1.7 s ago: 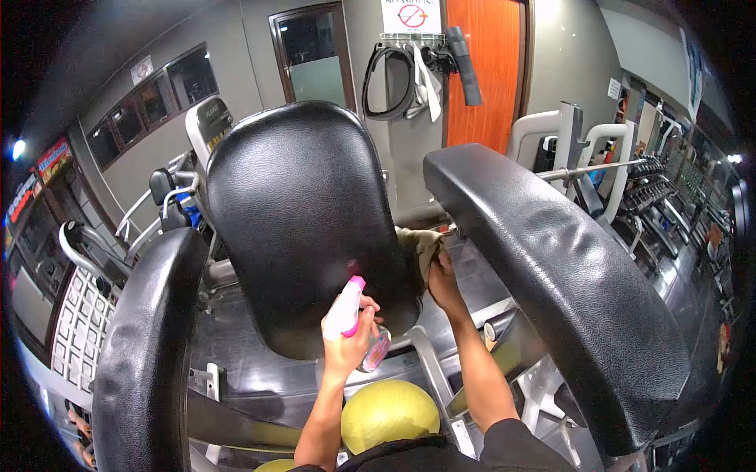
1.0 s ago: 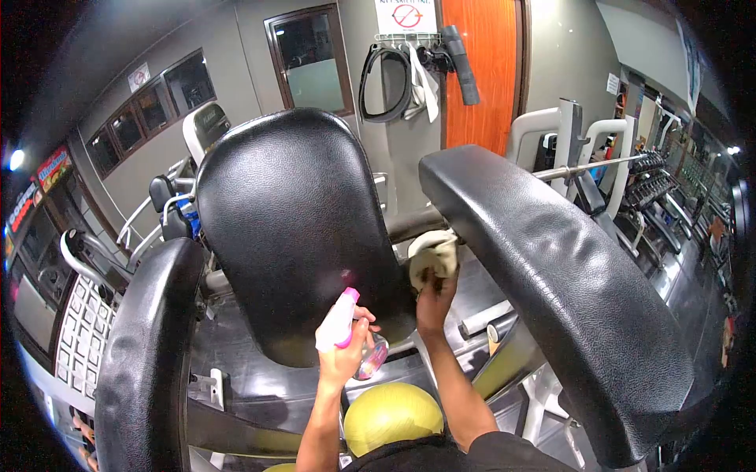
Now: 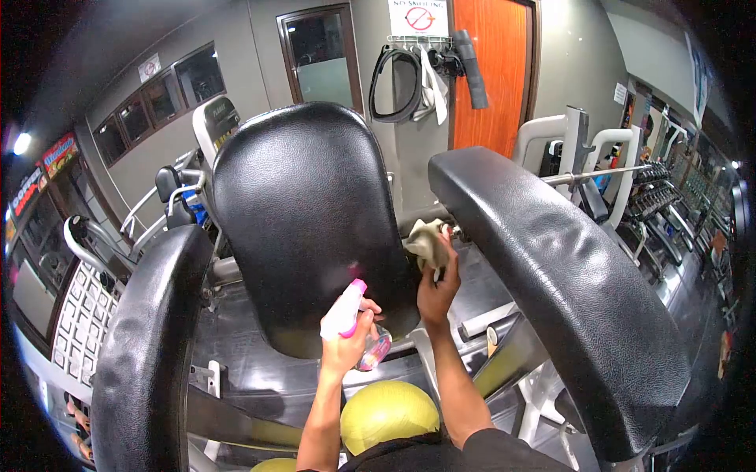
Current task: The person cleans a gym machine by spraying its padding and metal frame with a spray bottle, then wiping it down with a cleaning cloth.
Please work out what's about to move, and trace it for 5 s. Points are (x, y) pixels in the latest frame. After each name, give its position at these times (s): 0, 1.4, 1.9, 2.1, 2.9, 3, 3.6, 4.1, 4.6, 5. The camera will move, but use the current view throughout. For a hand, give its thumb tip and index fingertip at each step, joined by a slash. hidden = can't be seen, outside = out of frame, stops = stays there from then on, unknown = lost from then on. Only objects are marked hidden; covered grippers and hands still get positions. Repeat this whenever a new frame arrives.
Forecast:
clear spray bottle with pink nozzle: (358, 327) (396, 392) (491, 443) outside outside outside outside outside outside outside
beige cleaning cloth: (426, 243) (389, 365) (435, 397) (462, 385) (529, 363) (527, 358) (541, 340) (561, 349) (578, 351) (505, 263)
left hand: (369, 312)/(370, 298) (415, 391)/(409, 373) (447, 433)/(441, 411) (467, 400)/(450, 393) (521, 357)/(493, 328) (518, 348)/(493, 322) (546, 342)/(515, 325) (570, 355)/(549, 329) (578, 375)/(562, 346) (503, 238)/(481, 219)
right hand: (431, 258)/(442, 235) (413, 435)/(426, 384) (467, 451)/(484, 425) outside/(534, 451) outside/(556, 466) (543, 467)/(554, 460) (558, 461)/(568, 453) (601, 471)/(612, 444) (612, 464)/(625, 432) (586, 462)/(597, 437)

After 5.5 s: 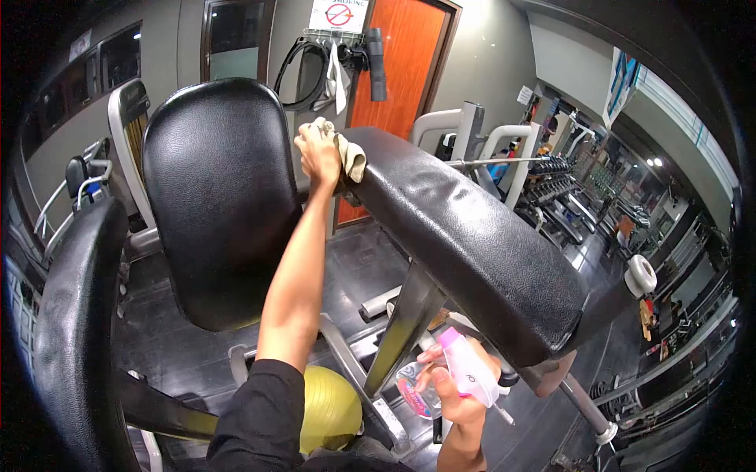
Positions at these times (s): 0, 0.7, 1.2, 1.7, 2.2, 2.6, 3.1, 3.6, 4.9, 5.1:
clear spray bottle with pink nozzle: (446, 375) (470, 403) (453, 405) (459, 404) (459, 414) (455, 418) (445, 416) (452, 407) (432, 371) (436, 369)
beige cleaning cloth: (340, 153) (335, 167) (413, 263) (396, 213) (380, 191) (394, 206) (399, 264) (378, 232) (385, 249) (389, 253)
left hand: (327, 131)/(309, 128) (326, 156)/(322, 153) (390, 236)/(384, 214) (391, 208)/(384, 190) (377, 174)/(366, 157) (398, 178)/(392, 159) (389, 250)/(372, 234) (371, 217)/(354, 204) (373, 233)/(361, 219) (377, 238)/(363, 224)
right hand: (433, 367)/(432, 353) (455, 396)/(455, 379) (440, 394)/(439, 378) (461, 391)/(456, 375) (462, 402)/(459, 386) (457, 410)/(455, 391) (448, 405)/(447, 390) (449, 396)/(449, 381) (422, 352)/(427, 346) (424, 348)/(432, 344)

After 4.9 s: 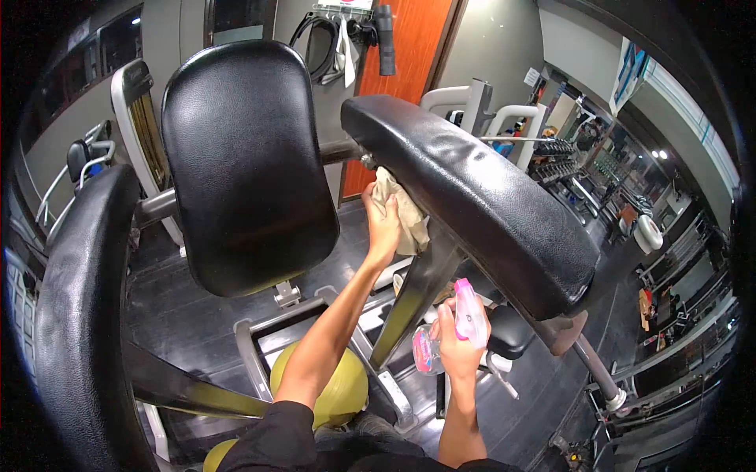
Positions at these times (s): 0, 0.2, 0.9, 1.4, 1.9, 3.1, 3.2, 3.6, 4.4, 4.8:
clear spray bottle with pink nozzle: (452, 328) (456, 327) (463, 346) (494, 384) (535, 420) (517, 414) (514, 412) (476, 374) (474, 349) (460, 353)
beige cleaning cloth: (402, 211) (406, 215) (435, 245) (461, 268) (517, 335) (534, 338) (512, 335) (425, 286) (416, 251) (437, 266)
left hand: (391, 195)/(378, 181) (395, 200)/(380, 187) (432, 233)/(420, 211) (457, 262)/(447, 245) (515, 347)/(528, 327) (523, 351)/(541, 347) (502, 345)/(518, 337) (422, 281)/(413, 270) (408, 236)/(397, 224) (434, 261)/(423, 248)
right hand: (443, 309)/(447, 303) (444, 305)/(451, 302) (453, 327)/(457, 320) (484, 371)/(488, 363) (533, 409)/(536, 400) (515, 403)/(517, 395) (511, 401)/(513, 394) (472, 356)/(476, 348) (463, 330)/(470, 327) (451, 333)/(456, 331)

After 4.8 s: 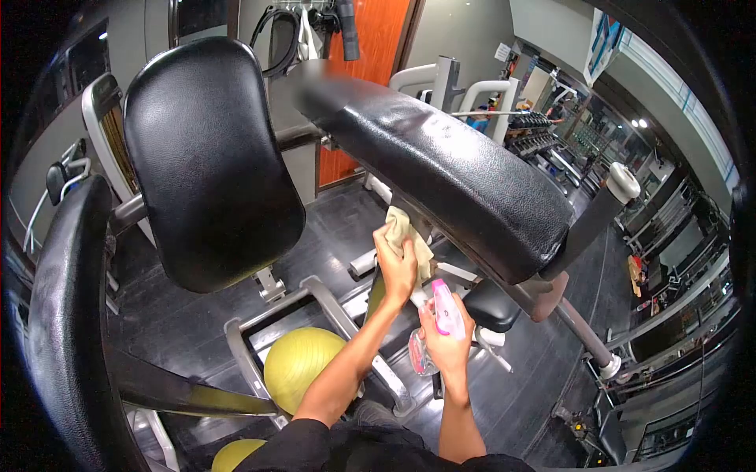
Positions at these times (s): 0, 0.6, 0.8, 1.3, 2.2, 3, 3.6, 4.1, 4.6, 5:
clear spray bottle with pink nozzle: (437, 327) (445, 345) (446, 350) (430, 343) (444, 337) (441, 309) (437, 311) (430, 325) (426, 320) (422, 314)
beige cleaning cloth: (408, 241) (398, 230) (411, 236) (411, 232) (417, 230) (411, 251) (401, 236) (387, 296) (384, 219) (379, 221)
left hand: (404, 236)/(391, 224) (394, 216)/(380, 204) (400, 227)/(385, 212) (403, 216)/(390, 207) (414, 239)/(398, 220) (400, 251)/(383, 239) (391, 225)/(375, 214) (385, 291)/(369, 274) (383, 195)/(388, 189) (384, 198)/(390, 190)
right hand: (425, 307)/(430, 304) (432, 326)/(438, 324) (432, 332)/(438, 328) (415, 327)/(422, 323) (432, 318)/(436, 317) (428, 296)/(432, 292) (425, 298)/(429, 294) (418, 311)/(423, 307) (415, 305)/(420, 302) (411, 298)/(415, 297)

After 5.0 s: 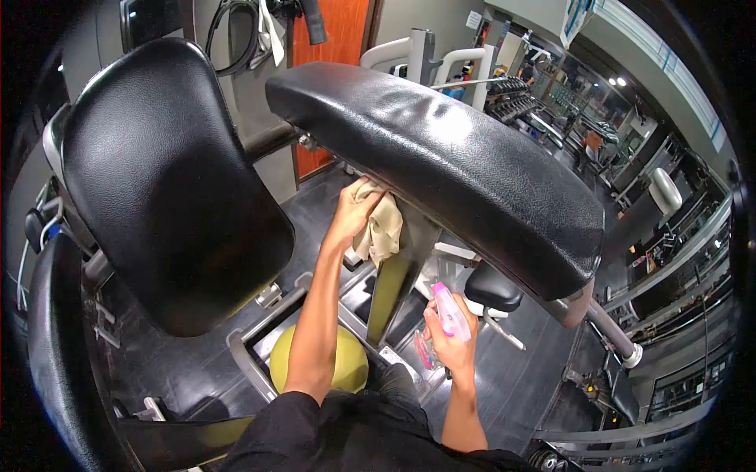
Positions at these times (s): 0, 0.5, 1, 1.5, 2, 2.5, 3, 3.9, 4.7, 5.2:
clear spray bottle with pink nozzle: (442, 326) (430, 327) (440, 341) (435, 355) (445, 367) (440, 369) (445, 370) (449, 370) (449, 361) (439, 357)
beige cleaning cloth: (378, 224) (373, 273) (397, 255) (374, 272) (396, 250) (428, 242) (415, 257) (430, 274) (404, 299) (398, 242)
left hand: (380, 197)/(386, 187) (381, 261)/(384, 252) (386, 243)/(377, 222) (372, 265)/(369, 255) (401, 255)/(393, 238) (439, 250)/(453, 241) (421, 280)/(440, 263) (420, 289)/(427, 273) (396, 299)/(397, 278) (406, 252)/(403, 230)
right hand: (428, 310)/(432, 307) (418, 313)/(421, 310) (430, 327)/(433, 324) (429, 340)/(433, 336) (440, 352)/(443, 349) (437, 353)/(442, 351) (442, 355)/(448, 352) (446, 354)/(451, 351) (447, 345)/(451, 344) (436, 342)/(441, 339)

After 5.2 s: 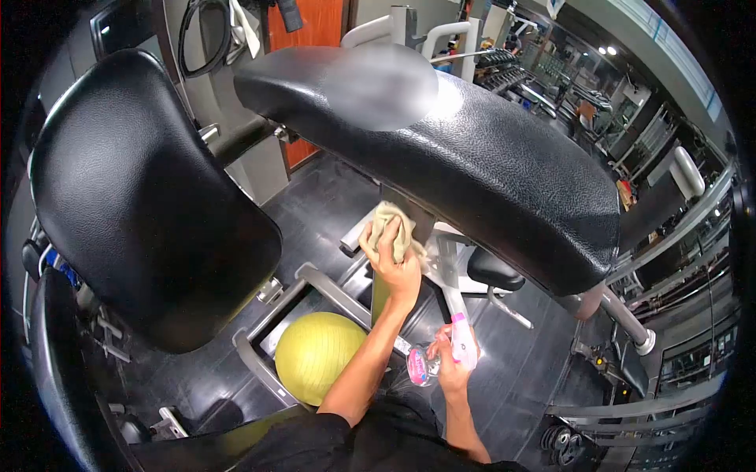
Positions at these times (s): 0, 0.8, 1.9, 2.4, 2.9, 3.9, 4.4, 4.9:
clear spray bottle with pink nozzle: (444, 352) (439, 344) (430, 363) (429, 359) (434, 357) (506, 398) (535, 387) (580, 403)
beige cleaning cloth: (391, 232) (389, 299) (384, 301) (384, 290) (403, 289) (555, 335) (581, 286) (565, 381)
left hand: (401, 241)/(395, 220) (377, 285)/(369, 283) (375, 291)/(366, 283) (380, 286)/(367, 271) (395, 281)/(378, 273) (557, 351)/(571, 352) (575, 314)/(610, 291) (552, 413)/(578, 373)
right hand: (440, 335)/(444, 332) (431, 329)/(433, 329) (418, 348)/(423, 347) (417, 345)/(422, 344) (422, 343)/(427, 341) (500, 377)/(510, 371) (531, 376)/(535, 374) (569, 407)/(571, 387)

